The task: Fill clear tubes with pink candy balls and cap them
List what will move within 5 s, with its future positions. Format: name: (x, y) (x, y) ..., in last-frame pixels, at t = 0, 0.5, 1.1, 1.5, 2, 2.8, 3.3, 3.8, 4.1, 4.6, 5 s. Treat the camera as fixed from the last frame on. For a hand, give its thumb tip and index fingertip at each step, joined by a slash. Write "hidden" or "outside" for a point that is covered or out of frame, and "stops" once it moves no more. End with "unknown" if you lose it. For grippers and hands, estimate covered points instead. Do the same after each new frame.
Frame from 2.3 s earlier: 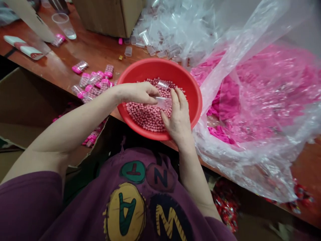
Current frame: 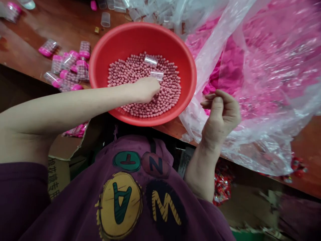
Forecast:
clear plastic tube: (153, 80) (155, 79) (147, 83) (141, 85) (144, 86) (142, 77) (142, 76) (141, 77) stops
pink plastic cap: hidden hidden hidden hidden hidden (188, 71) (173, 79) stops
left hand: (146, 95)/(150, 97) (157, 91)/(162, 87) (142, 77)/(157, 82) (148, 85)/(148, 80) (150, 86)/(149, 83) (143, 92)/(149, 72) (142, 87)/(149, 72) (145, 81)/(146, 74) (143, 84)/(146, 76) (139, 79)/(145, 75) (143, 80)/(144, 78)
right hand: (216, 97)/(213, 91) (193, 86)/(187, 79) (200, 79)/(197, 71) (243, 104)/(238, 100) (218, 108)/(216, 109) (187, 62)/(192, 57) (170, 69)/(170, 67) (168, 70)/(170, 68) (170, 70)/(170, 65) (169, 70)/(169, 67) (168, 71)/(169, 68)

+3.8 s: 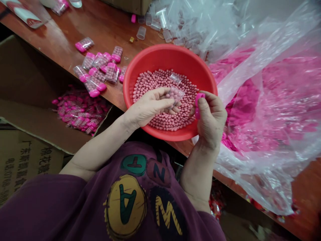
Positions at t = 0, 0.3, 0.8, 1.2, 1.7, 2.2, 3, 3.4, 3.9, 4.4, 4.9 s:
clear plastic tube: (175, 96) (175, 97) (174, 98) (174, 98) (173, 97) (175, 97) (170, 110) (166, 110) (177, 99) (171, 101) (167, 101)
pink plastic cap: (199, 104) (200, 103) (200, 103) (199, 104) (199, 104) (198, 99) (179, 106) (174, 109) (190, 96) (178, 98) (171, 96)
left hand: (177, 101)/(179, 94) (176, 103)/(179, 96) (173, 97)/(178, 95) (175, 99)/(176, 97) (176, 104)/(174, 99) (175, 101)/(177, 101) (178, 106)/(179, 108) (175, 104)/(177, 102) (176, 105)/(180, 95) (178, 101)/(182, 100) (173, 98)/(176, 97)
right hand: (200, 96)/(199, 93) (201, 96)/(200, 90) (201, 96)/(199, 92) (200, 97)/(199, 93) (200, 97)/(199, 92) (194, 99)/(198, 92) (181, 106)/(179, 102) (177, 108)/(175, 108) (193, 98)/(193, 93) (182, 98)/(180, 95) (177, 102)/(172, 93)

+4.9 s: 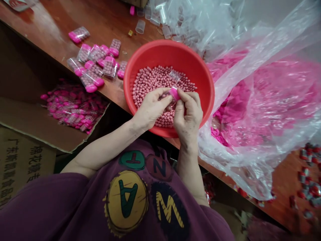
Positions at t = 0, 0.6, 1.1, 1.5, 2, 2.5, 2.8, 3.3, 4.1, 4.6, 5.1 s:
clear plastic tube: (169, 98) (175, 102) (172, 96) (176, 100) (176, 102) (107, 63) hidden hidden hidden hidden hidden
clear plastic tube: (177, 90) (177, 90) (177, 90) (177, 90) (177, 90) (177, 90) (178, 90) (178, 94) (189, 99) (198, 103) (181, 102)
pink plastic cap: (174, 93) (181, 98) (178, 92) (180, 97) (178, 97) (111, 58) hidden hidden hidden hidden hidden
left hand: (174, 95)/(178, 95) (179, 104)/(187, 100) (179, 94)/(180, 91) (185, 101)/(183, 96) (189, 101)/(183, 98) (111, 70)/(107, 51) (86, 68)/(87, 56) (170, 96)/(175, 96) (169, 107)/(172, 107) (195, 113)/(195, 108) (178, 111)/(186, 100)
right hand: (179, 100)/(175, 90) (188, 97)/(180, 101) (184, 101)/(183, 89) (182, 103)/(180, 89) (164, 107)/(177, 90) (159, 105)/(171, 85) (175, 96)/(174, 92) (170, 98)/(174, 88) (239, 130)/(234, 127) unknown

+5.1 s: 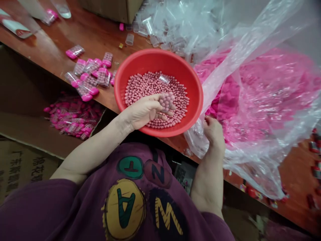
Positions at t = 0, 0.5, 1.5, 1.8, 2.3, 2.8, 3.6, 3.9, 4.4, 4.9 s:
clear plastic tube: (167, 102) (162, 105) (161, 111) (160, 109) (164, 104) stops
pink plastic cap: hidden hidden (171, 105) (177, 106) (169, 96) (169, 97) (169, 100) (165, 98) (167, 98) (164, 99)
left hand: (165, 111)/(172, 100) (165, 86)/(172, 97) (169, 102)/(169, 107) (168, 98)/(170, 103) (169, 100)/(169, 102) (169, 100)/(170, 102) (174, 103)/(172, 103) (168, 100)/(168, 105) stops
right hand: (202, 120)/(198, 119) (200, 120)/(200, 122) (175, 111)/(171, 104) (181, 109)/(176, 106) (173, 99)/(169, 96) (174, 100)/(170, 97) (172, 106)/(174, 96) (155, 111)/(166, 94) (168, 108)/(166, 90) (157, 113)/(164, 90)

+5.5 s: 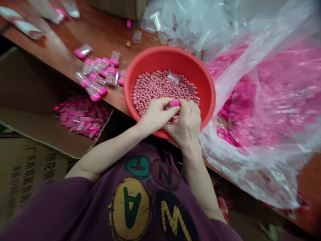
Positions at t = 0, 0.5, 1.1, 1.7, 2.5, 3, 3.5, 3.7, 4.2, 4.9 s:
clear plastic tube: (172, 107) (79, 76) hidden hidden hidden hidden hidden hidden hidden hidden
clear plastic tube: (173, 78) (173, 78) (179, 82) (182, 95) (186, 93) (189, 91) (170, 100) (172, 98) (169, 102) (166, 99)
pink plastic cap: (175, 103) (84, 80) hidden hidden hidden hidden hidden hidden hidden hidden
pink plastic cap: hidden hidden hidden hidden hidden hidden (213, 90) (180, 93) (184, 92) (172, 96)
left hand: (183, 109)/(181, 110) (88, 77)/(78, 64) (174, 83)/(174, 84) (190, 104)/(185, 92) (174, 101)/(176, 102) (192, 97)/(195, 94) (172, 101)/(179, 91) (174, 106)/(182, 98) (169, 97)/(177, 95) (171, 98)/(176, 100)
right hand: (165, 114)/(174, 99) (163, 112)/(162, 106) (172, 108)/(170, 102) (183, 103)/(178, 96) (266, 135)/(265, 128) (218, 110)/(213, 108) (211, 96)/(219, 75) (180, 96)/(177, 89) (185, 96)/(183, 90) (176, 100)/(168, 97)

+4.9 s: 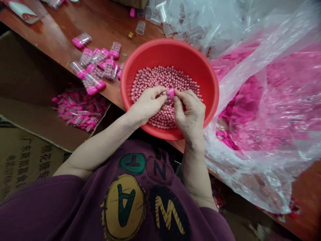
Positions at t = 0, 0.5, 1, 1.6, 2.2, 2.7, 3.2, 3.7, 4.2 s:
clear plastic tube: (165, 96) (166, 94) (166, 97) (164, 96) (168, 99) (172, 99) (173, 99) (172, 98) (171, 97)
pink plastic cap: (171, 93) (173, 92) (173, 95) (172, 89) (172, 94) (181, 91) (182, 92) (179, 93) (176, 93)
left hand: (170, 95)/(175, 97) (172, 96)/(175, 97) (176, 101)/(178, 100) (171, 91)/(173, 94) (171, 99)/(174, 101) (170, 112)/(182, 94) (171, 107)/(180, 99) (170, 105)/(174, 95) (172, 99)/(171, 95)
right hand: (174, 97)/(166, 94) (176, 97)/(171, 92) (175, 98)/(171, 95) (177, 99)/(188, 80) (163, 107)/(169, 82) (186, 94)/(180, 81) (185, 95)/(182, 82) (182, 96)/(180, 83) (179, 97)/(176, 85)

